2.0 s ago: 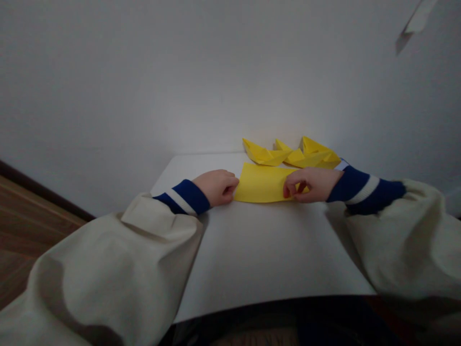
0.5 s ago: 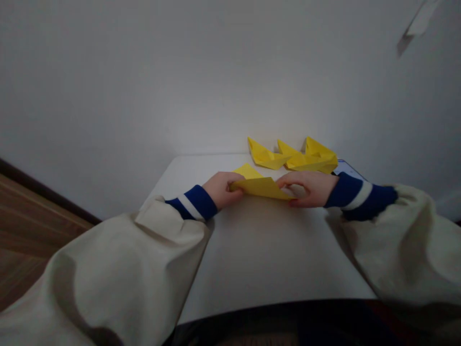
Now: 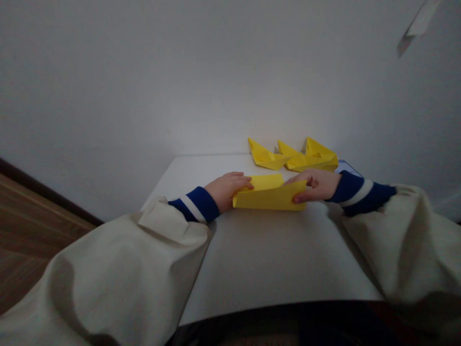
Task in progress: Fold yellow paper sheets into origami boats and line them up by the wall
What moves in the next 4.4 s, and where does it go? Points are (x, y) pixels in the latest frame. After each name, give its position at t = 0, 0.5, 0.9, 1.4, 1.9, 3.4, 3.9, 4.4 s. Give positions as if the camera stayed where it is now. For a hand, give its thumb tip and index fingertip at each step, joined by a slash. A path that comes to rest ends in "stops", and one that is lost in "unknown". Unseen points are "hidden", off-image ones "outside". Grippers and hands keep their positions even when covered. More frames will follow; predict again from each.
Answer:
yellow paper sheet: (268, 195) (267, 190) (271, 190) (271, 182) (272, 185) (274, 173) (279, 168) (276, 179)
left hand: (243, 200)/(252, 188) (241, 180)/(245, 172) (242, 165)/(248, 171) (249, 172)/(250, 166) (249, 170)/(247, 159) (254, 166)/(247, 164) (253, 174)/(251, 181) (249, 166)/(241, 164)
right hand: (293, 201)/(286, 201) (282, 183)/(276, 188) (283, 182)/(286, 186) (285, 167)/(283, 160) (284, 168)/(296, 170) (287, 162)/(282, 154) (295, 155)/(293, 148) (286, 164)/(282, 158)

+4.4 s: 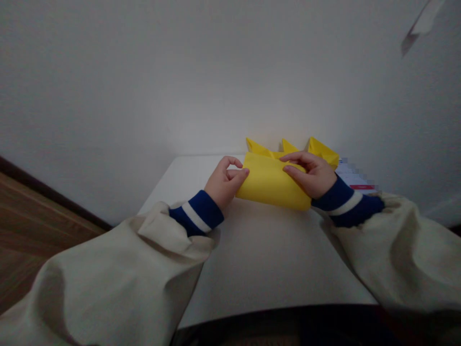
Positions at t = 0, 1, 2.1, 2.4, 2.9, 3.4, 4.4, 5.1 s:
yellow paper sheet: (274, 183) (271, 186) (264, 186) (266, 191) (268, 195) (268, 197) (264, 194) (261, 192)
left hand: (248, 170)/(240, 168) (245, 167)/(251, 154) (237, 164)/(240, 161) (239, 175)/(242, 172) (237, 181)/(241, 182) (238, 181)/(247, 184) (258, 193)/(243, 189) (266, 207)/(244, 188)
right hand: (284, 168)/(280, 161) (282, 170)/(274, 164) (279, 173)/(278, 165) (282, 176)/(278, 173) (280, 181)/(275, 180) (279, 181)/(273, 181) (269, 193)/(276, 186) (262, 203)/(262, 189)

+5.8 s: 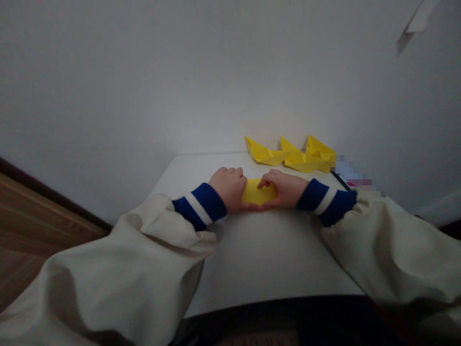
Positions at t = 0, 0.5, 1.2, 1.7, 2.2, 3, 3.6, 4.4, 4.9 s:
left hand: (263, 209)/(242, 187) (262, 208)/(242, 186) (251, 214)/(245, 184) (246, 197)/(244, 185) (241, 186)/(240, 174) (238, 198)/(237, 175) (251, 197)/(256, 182) (251, 200)/(253, 182) (238, 203)/(241, 180)
right hand: (261, 209)/(260, 188) (260, 209)/(260, 188) (269, 213)/(264, 190) (270, 214)/(266, 191) (268, 203)/(270, 185) (270, 203)/(270, 186) (267, 203)/(262, 191) (275, 201)/(275, 205) unknown

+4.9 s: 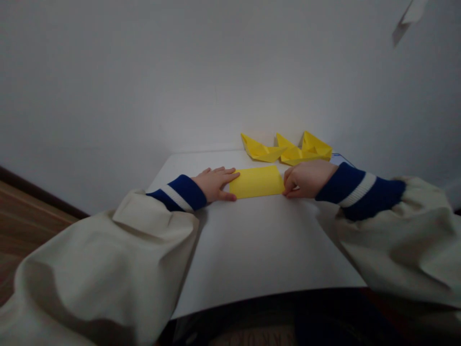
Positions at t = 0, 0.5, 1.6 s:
yellow paper sheet: (258, 183) (258, 182) (257, 172)
left hand: (236, 198)/(239, 174) (233, 199)/(233, 172) (250, 191)/(250, 182)

